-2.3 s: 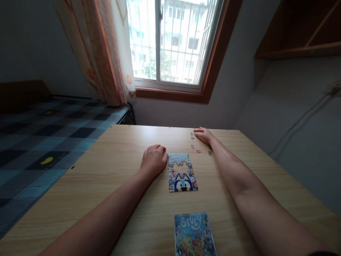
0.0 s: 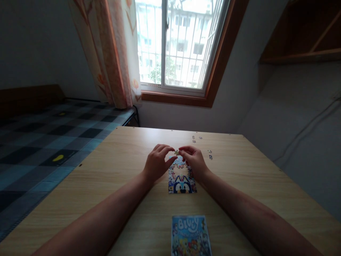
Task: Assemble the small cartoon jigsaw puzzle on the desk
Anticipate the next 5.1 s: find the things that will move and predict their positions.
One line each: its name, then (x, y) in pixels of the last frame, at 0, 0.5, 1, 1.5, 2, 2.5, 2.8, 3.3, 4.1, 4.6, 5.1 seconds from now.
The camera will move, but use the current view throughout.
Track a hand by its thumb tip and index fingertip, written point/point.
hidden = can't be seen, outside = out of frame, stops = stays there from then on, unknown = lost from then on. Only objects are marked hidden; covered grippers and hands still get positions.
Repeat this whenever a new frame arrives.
small yellow-green jigsaw piece: (176, 152) (176, 152) (177, 153) (178, 162) (174, 161) (175, 165) (175, 165) (176, 165) stops
left hand: (176, 156)/(175, 151) (174, 154)/(177, 150) (175, 155)/(176, 152) (178, 162)/(178, 161) (174, 162)/(175, 161) (175, 167)/(176, 165) (174, 166)/(176, 165) (174, 166)/(176, 165) (175, 165)/(176, 168) (171, 157)/(174, 155) (169, 164)/(178, 168)
right hand: (178, 151)/(179, 150) (176, 156)/(176, 150) (184, 151)/(183, 148) (186, 153)/(185, 157) (184, 154)/(183, 156) (182, 162)/(176, 151) (181, 163)/(175, 151) (181, 163)/(175, 152) (181, 161)/(174, 152) (187, 152)/(180, 148) (193, 149)/(185, 146)

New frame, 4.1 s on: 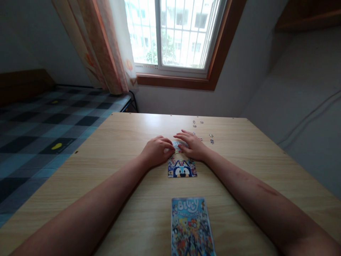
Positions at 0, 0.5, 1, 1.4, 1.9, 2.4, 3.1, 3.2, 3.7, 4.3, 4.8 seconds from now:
left hand: (174, 150)/(175, 153) (169, 142)/(172, 140) (167, 149)/(176, 153) (168, 149)/(177, 153) (168, 150)/(177, 153) (167, 148)/(177, 150) (173, 145)/(169, 137) stops
right hand: (179, 146)/(172, 138) (186, 137)/(178, 133) (192, 134)/(183, 131) (191, 134)/(184, 132) (190, 135)/(183, 135) (193, 130)/(186, 132) (224, 127)/(220, 122) (222, 127)/(219, 122) (215, 129)/(211, 126) (210, 130)/(211, 127) (211, 134)/(213, 135)

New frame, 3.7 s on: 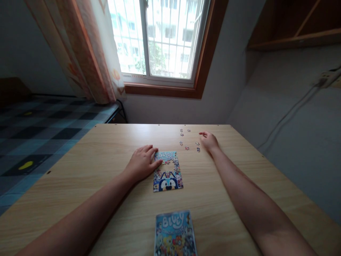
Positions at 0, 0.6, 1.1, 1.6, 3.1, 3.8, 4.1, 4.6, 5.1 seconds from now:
small pale multicolored jigsaw piece: (197, 144) (197, 144) (198, 144) (196, 144) (172, 159) (171, 162) (170, 163) hidden hidden
left hand: (161, 160)/(157, 151) (163, 159)/(159, 151) (162, 159)/(159, 150) (161, 159)/(157, 150) (160, 160)/(158, 151) (159, 160)/(158, 151) (160, 158)/(159, 150) (152, 162)/(163, 165) (154, 162)/(164, 165)
right hand: (202, 138)/(199, 134) (198, 139)/(198, 136) (198, 143)/(201, 144) (198, 147)/(197, 145) (173, 160)/(170, 157) (171, 162)/(171, 156) (172, 146)/(175, 149) (201, 125)/(199, 129) (209, 132)/(207, 133)

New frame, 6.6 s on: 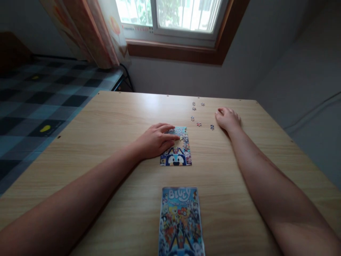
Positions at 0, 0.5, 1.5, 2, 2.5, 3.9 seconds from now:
left hand: (174, 143)/(179, 140) (176, 145)/(180, 142) (164, 131)/(166, 127) (163, 131)/(166, 129) (159, 126)/(162, 125) (155, 118)/(155, 120)
right hand: (216, 113)/(218, 111) (217, 113)/(218, 110) (215, 113)/(216, 111) (214, 113)/(214, 110) (211, 112)/(211, 108) (239, 101)/(234, 113)

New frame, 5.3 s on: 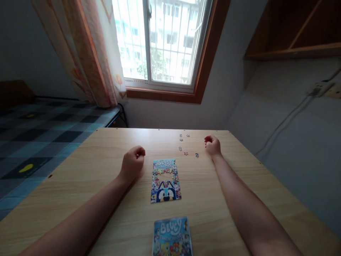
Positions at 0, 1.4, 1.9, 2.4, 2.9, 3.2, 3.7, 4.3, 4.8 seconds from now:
small colorful jigsaw piece: (181, 139) (181, 139) (181, 139) (181, 139) (186, 142) (188, 145) (180, 154) (172, 167) (170, 170)
left hand: (141, 156)/(143, 157) (138, 157)/(142, 156) (137, 157)/(142, 156) (138, 157)/(142, 156) (141, 157)/(145, 155) (141, 157)/(145, 155) (142, 157)/(147, 156) (165, 168)/(167, 167) (169, 172)/(170, 169)
right hand: (206, 142)/(204, 140) (190, 135)/(187, 134) (188, 140)/(186, 139) (183, 141)/(181, 140) (185, 144)/(186, 142) (187, 147)/(189, 145) (180, 155)/(182, 152) (174, 168)/(174, 168) (172, 170)/(173, 167)

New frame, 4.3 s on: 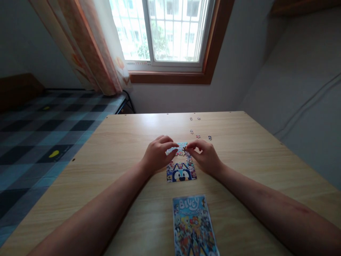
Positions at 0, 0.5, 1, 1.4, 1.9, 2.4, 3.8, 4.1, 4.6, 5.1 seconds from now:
small colorful jigsaw piece: (185, 149) (183, 152) (184, 152) (183, 153) (183, 155) (179, 157) hidden hidden hidden hidden
left hand: (177, 149)/(179, 149) (182, 154)/(182, 151) (182, 154)/(182, 151) (182, 154)/(182, 152) (172, 144)/(170, 136) (175, 148)/(169, 136) (179, 152)/(173, 138) (173, 141)/(170, 134) (171, 139)/(169, 134) (169, 137)/(170, 134)
right hand: (187, 149)/(187, 150) (185, 151)/(185, 149) (186, 152)/(186, 152) (185, 154)/(184, 155) (184, 155)/(182, 156) (181, 159)/(179, 160) (214, 135)/(208, 132) (211, 136)/(210, 136) (210, 141)/(209, 140) (213, 145)/(205, 140)

